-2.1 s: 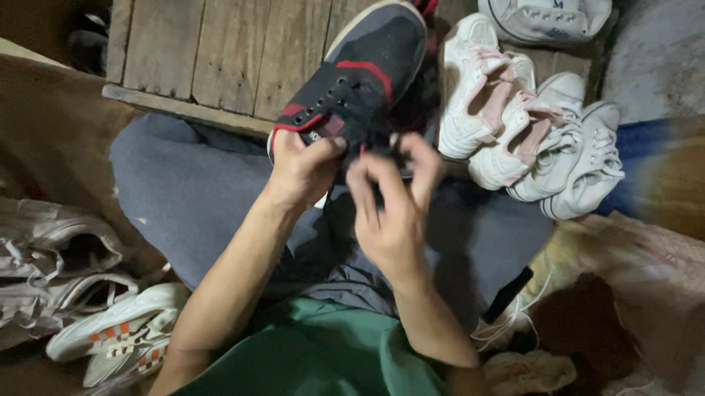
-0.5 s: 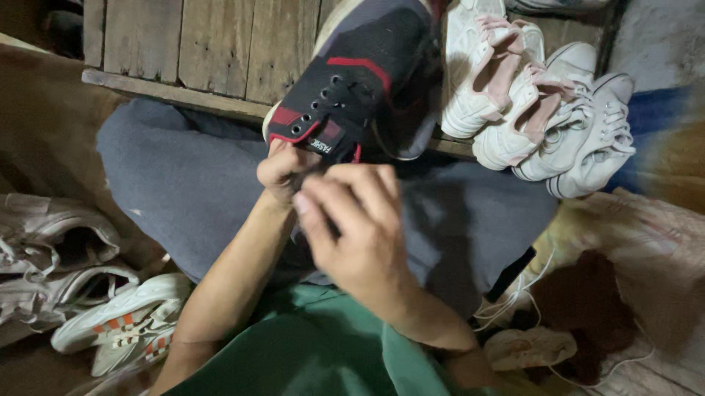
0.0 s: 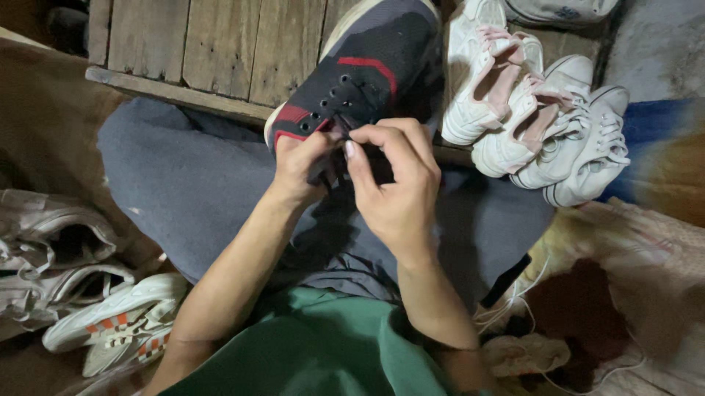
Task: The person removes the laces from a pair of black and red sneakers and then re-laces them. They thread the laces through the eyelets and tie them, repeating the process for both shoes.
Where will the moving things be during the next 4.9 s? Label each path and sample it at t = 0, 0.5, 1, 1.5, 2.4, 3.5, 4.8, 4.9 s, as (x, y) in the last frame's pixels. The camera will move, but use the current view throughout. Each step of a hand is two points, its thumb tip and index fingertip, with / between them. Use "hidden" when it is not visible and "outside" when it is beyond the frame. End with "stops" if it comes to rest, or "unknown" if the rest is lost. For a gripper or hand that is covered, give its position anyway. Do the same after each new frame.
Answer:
black and red sneaker: (352, 82) (352, 84) (352, 85) (347, 83) (347, 98) (340, 95) (343, 87) (342, 87)
black shoelace: (346, 126) (345, 126) (347, 124) (347, 122) (350, 128) (336, 125) (331, 123) (325, 128)
left hand: (329, 135)/(337, 137) (335, 135)/(339, 140) (334, 126)/(340, 116) (333, 121)/(338, 122) (304, 133)/(334, 107) (323, 143)/(330, 132) (338, 127)/(332, 154) (339, 127)/(339, 153)
right hand: (352, 143)/(360, 134) (356, 147)/(362, 131) (365, 143)/(373, 137) (348, 146)/(361, 138) outside (343, 130)/(338, 109) (333, 117)/(321, 86) (324, 119)/(322, 104)

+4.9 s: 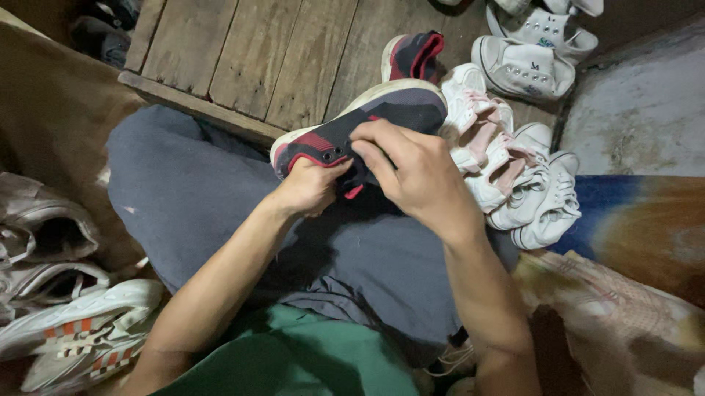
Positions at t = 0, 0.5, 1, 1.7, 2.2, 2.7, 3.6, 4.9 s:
black and red sneaker: (355, 126) (351, 124) (350, 123) (356, 122) (362, 118) (362, 119) (373, 119) (365, 64)
black shoelace: (358, 154) (354, 166) (355, 149) (360, 139) (358, 149) (356, 138) (334, 169) (356, 66)
left hand: (346, 160)/(343, 182) (349, 157)/(348, 176) (344, 153)/(357, 164) (332, 140)/(355, 147) (309, 116)/(362, 138) (330, 122)/(350, 139) (301, 106)/(337, 119) (310, 105)/(319, 99)
right hand: (358, 146)/(358, 135) (345, 149)/(354, 141) (354, 159)/(340, 137) (332, 159)/(348, 140) (341, 149)/(351, 143) (339, 147)/(351, 140) (336, 294)/(337, 284) (517, 286)/(489, 265)

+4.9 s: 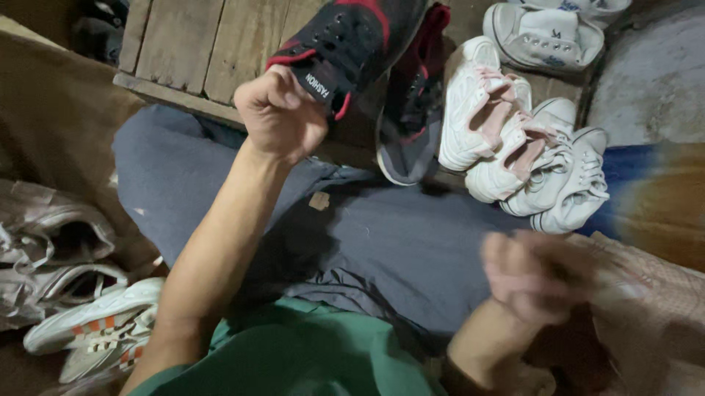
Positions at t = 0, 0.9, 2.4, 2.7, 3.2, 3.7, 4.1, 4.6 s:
black and red sneaker: (344, 46) (356, 54) (357, 54) (357, 54) (349, 61) stops
black shoelace: (342, 49) (354, 116) (358, 102) (358, 104) (350, 101) (348, 102) (349, 99) (357, 101)
left hand: (291, 97)/(297, 90) (329, 92)/(347, 44) (338, 95)/(346, 58) (341, 98)/(345, 72) (341, 101)/(349, 73) (336, 111)/(337, 96) (337, 118)/(336, 105) (319, 97)/(322, 94)
right hand: (531, 279)/(500, 256) (399, 165)/(376, 176) (355, 125)/(365, 113) (354, 123)/(363, 116) (343, 127)/(353, 117) (341, 143)/(350, 121) (344, 140)/(350, 121) (390, 133)/(391, 122)

